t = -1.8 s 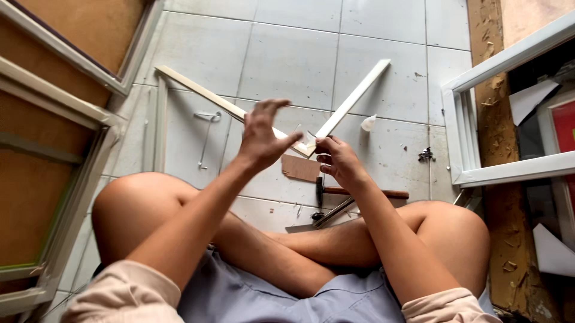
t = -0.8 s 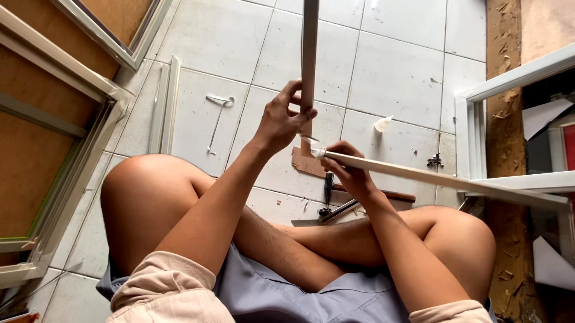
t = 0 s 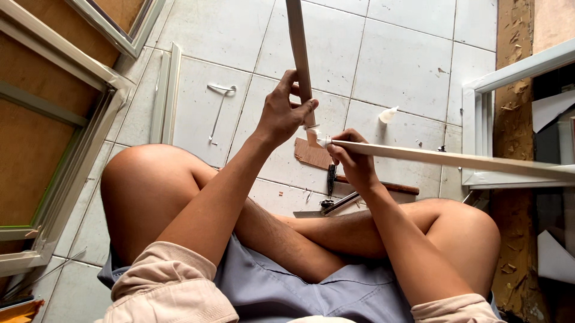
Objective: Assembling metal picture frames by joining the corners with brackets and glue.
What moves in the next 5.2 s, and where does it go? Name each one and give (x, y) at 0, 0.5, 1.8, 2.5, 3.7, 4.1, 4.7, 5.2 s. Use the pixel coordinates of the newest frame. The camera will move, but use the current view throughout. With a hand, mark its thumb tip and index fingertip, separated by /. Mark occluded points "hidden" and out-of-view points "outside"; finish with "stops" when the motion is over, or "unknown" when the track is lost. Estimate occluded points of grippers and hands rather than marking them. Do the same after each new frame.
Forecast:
small white glue bottle: (386, 116) (386, 116) (382, 116) (347, 146) (343, 145) (344, 145) (377, 129) (376, 131)
left hand: (313, 99)/(307, 79) (315, 118)/(311, 99) (319, 118)/(312, 102) stops
right hand: (331, 146)/(332, 141) (321, 162)/(325, 154) (372, 122)/(371, 115) (347, 151)/(349, 138) (339, 150)/(333, 141) (340, 149)/(336, 140) (374, 134)/(379, 123) (364, 158)/(363, 156)

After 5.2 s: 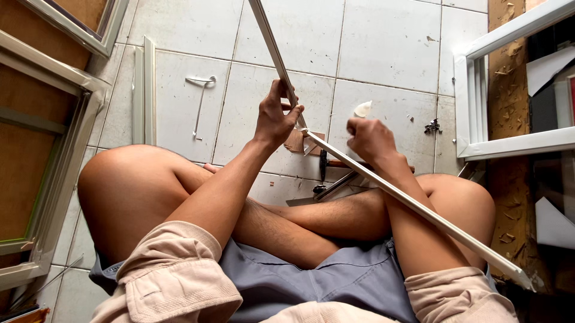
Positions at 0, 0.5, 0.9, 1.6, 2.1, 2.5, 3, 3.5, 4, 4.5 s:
L-shaped cream frame section: (305, 132) (304, 122) (309, 136) (321, 131) (321, 112) (301, 100) (295, 123) stops
small white glue bottle: (362, 110) (362, 110) (362, 110) (362, 110) (362, 110) (362, 110) (336, 111) (315, 130) stops
left hand: (302, 105)/(293, 88) (294, 90)/(281, 75) (295, 97)/(278, 88) (299, 92)/(290, 94) (340, 107)/(335, 77) (272, 81)/(257, 73) (250, 99)/(235, 96) (250, 103)/(232, 101) stops
right hand: (354, 140)/(352, 137) (325, 135)/(324, 122) (336, 118)/(333, 122) (348, 107)/(339, 108) (326, 110)/(328, 111) (379, 115)/(394, 97) (331, 114)/(332, 116) (310, 133)/(312, 128) stops

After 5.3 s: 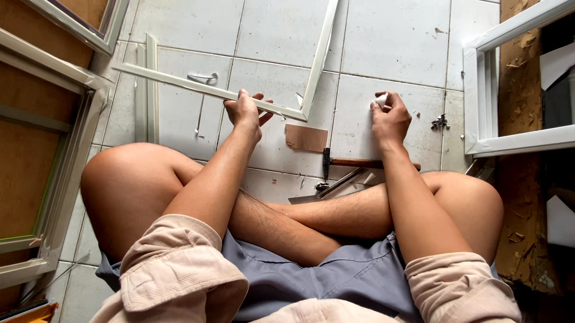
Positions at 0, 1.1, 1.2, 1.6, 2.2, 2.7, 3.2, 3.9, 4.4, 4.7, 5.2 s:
L-shaped cream frame section: (304, 116) (295, 102) (303, 103) (316, 109) (306, 117) (303, 121) (306, 123) (308, 119) (309, 116) (305, 122) (310, 125)
flat metal blade: (303, 199) (303, 199) (303, 199) (303, 199) (303, 199) (303, 199) (303, 199) (292, 183) (310, 147) (322, 124) (316, 129)
left hand: (242, 92)/(238, 97) (237, 58)/(228, 58) (263, 48)/(249, 47) (280, 60)/(264, 51) (269, 84)/(274, 91) (271, 89)/(265, 97) (275, 98)/(268, 101) (282, 130)/(295, 103) (285, 128)/(300, 101) (294, 114)/(295, 111) (292, 121)/(298, 115)
right hand: (373, 104)/(378, 94) (321, 114)/(337, 127) (307, 118)/(321, 106) (368, 86)/(350, 86) (346, 97)/(339, 103) (319, 152)/(322, 152) (305, 193)/(298, 186) (299, 189)/(297, 176) (301, 160)/(303, 158) (329, 134)/(327, 127) (324, 131)/(319, 129)

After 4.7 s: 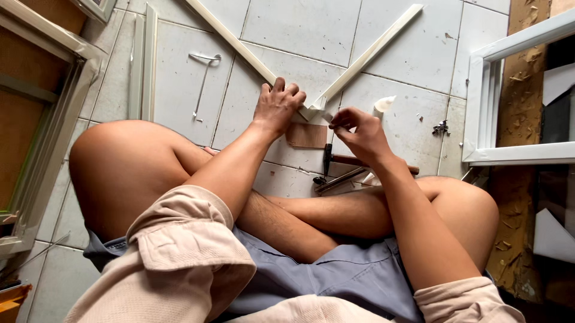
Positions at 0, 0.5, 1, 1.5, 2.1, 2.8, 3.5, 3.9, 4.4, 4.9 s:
L-shaped cream frame section: (308, 115) (313, 118) (312, 117) (311, 117) (312, 117) (310, 117) (311, 119) (325, 108) (330, 105) (335, 114)
flat metal blade: (327, 118) (319, 123) (314, 124) (313, 124) (311, 125) (310, 125) (313, 127) (316, 136) (320, 137) (320, 137)
left hand: (298, 106)/(299, 102) (295, 113)/(302, 107) (293, 113)/(302, 105) (295, 112)/(301, 107) (295, 110)/(302, 109) (295, 110)/(301, 109) (298, 108)/(300, 107) (310, 101)/(314, 98) (311, 100)/(320, 92) (314, 107)/(325, 101)
right hand: (334, 129)/(332, 121) (328, 126)/(323, 122) (322, 126)/(321, 129) (324, 125)/(321, 129) (319, 126)/(320, 132) (321, 128)/(319, 131) (321, 129)/(318, 134) (323, 128)/(337, 133) (340, 114)/(334, 117) (367, 95)/(338, 110)

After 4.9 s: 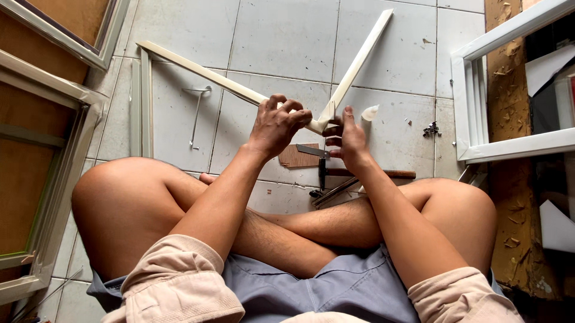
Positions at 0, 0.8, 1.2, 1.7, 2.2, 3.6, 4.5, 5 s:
L-shaped cream frame section: (322, 127) (302, 127) (298, 126) (301, 123) (301, 123) (303, 125) (299, 105) (299, 105)
flat metal blade: (312, 151) (309, 149) (306, 147) (305, 146) (303, 145) (301, 145) (314, 149) (313, 147)
left hand: (301, 123)/(310, 117) (278, 110)/(273, 108) (277, 110)/(272, 108) (280, 106)/(275, 105) (281, 108)/(274, 106) (283, 110)/(276, 108) (296, 148)/(292, 136) (269, 130)/(269, 128)
right hand: (350, 107)/(325, 123) (319, 130)/(316, 149) (280, 177)/(301, 181) (278, 178)/(301, 180) (277, 175)/(298, 176) (274, 177)/(293, 177) (299, 164)/(311, 172) (334, 122)/(330, 120)

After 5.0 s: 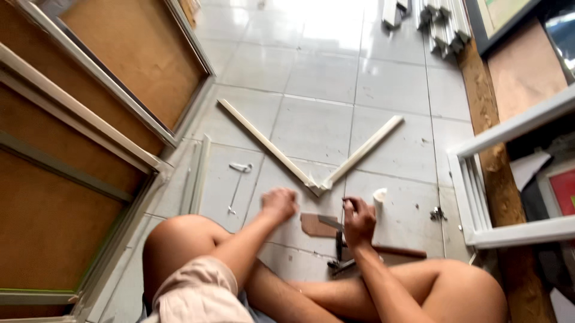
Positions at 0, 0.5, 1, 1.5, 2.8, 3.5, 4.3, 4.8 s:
straight cream frame strip: (199, 176) (236, 174) (268, 170) (281, 168) (281, 161) (274, 156) (269, 156) (267, 156)
left hand: (293, 205)/(293, 203) (248, 186)/(249, 170) (281, 163)/(293, 157) (311, 196)/(320, 182) (331, 199)/(328, 198) (317, 189)/(314, 191) (299, 177)/(295, 182) (317, 205)/(310, 182)
right hand: (348, 202)/(345, 200) (338, 200)/(330, 198) (344, 197)/(338, 194) (326, 207)/(319, 204) (347, 191)/(318, 194) (319, 209)/(321, 194) (313, 202)/(325, 203) (323, 183)/(325, 180)

